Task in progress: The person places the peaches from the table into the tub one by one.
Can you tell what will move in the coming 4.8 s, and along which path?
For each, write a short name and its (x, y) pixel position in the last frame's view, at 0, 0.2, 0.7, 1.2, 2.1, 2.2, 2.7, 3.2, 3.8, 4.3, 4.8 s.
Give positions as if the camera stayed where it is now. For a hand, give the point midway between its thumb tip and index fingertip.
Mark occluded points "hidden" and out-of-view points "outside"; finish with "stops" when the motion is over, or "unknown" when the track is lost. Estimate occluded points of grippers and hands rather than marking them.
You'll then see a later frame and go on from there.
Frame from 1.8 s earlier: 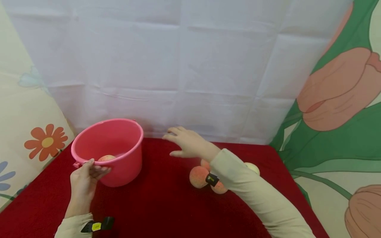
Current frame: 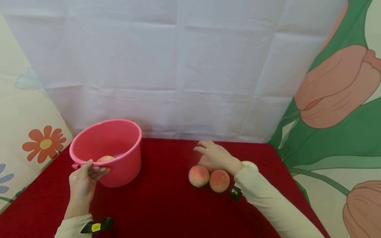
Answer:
right hand: (198, 157) (202, 157) (212, 156) (222, 158) (232, 163) (233, 164) (236, 168) (238, 172) (242, 173) (244, 172) (245, 169)

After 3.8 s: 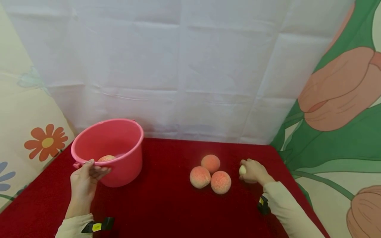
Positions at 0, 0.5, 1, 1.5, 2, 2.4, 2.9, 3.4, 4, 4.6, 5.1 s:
pale yellow-green round fruit: (249, 172) (250, 170) (251, 167) (251, 163) (252, 159) (253, 156) (254, 153) (255, 149) (254, 147) (249, 144) (244, 140)
right hand: (244, 175) (246, 173) (246, 171) (247, 166) (248, 161) (248, 158) (249, 154) (251, 150) (249, 148) (244, 145) (241, 141)

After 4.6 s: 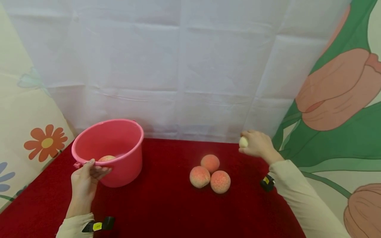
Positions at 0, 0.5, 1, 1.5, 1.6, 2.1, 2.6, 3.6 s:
pale yellow-green round fruit: (249, 143) (245, 140) (239, 137) (232, 137) (231, 137) (227, 135) (223, 134) (213, 133)
right hand: (244, 145) (240, 141) (234, 138) (225, 139) (224, 139) (220, 136) (216, 136) (205, 134)

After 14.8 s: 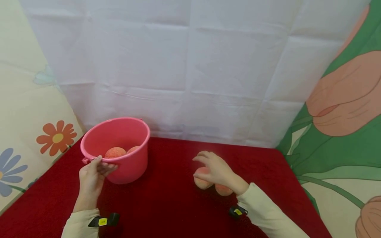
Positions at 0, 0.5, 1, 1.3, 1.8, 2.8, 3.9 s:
pink-orange peach: (224, 186) (224, 186) (224, 186) (224, 186) (224, 185) (227, 182) (228, 171)
right hand: (195, 169) (206, 178) (217, 185) (218, 188) (221, 189) (225, 186) (226, 174)

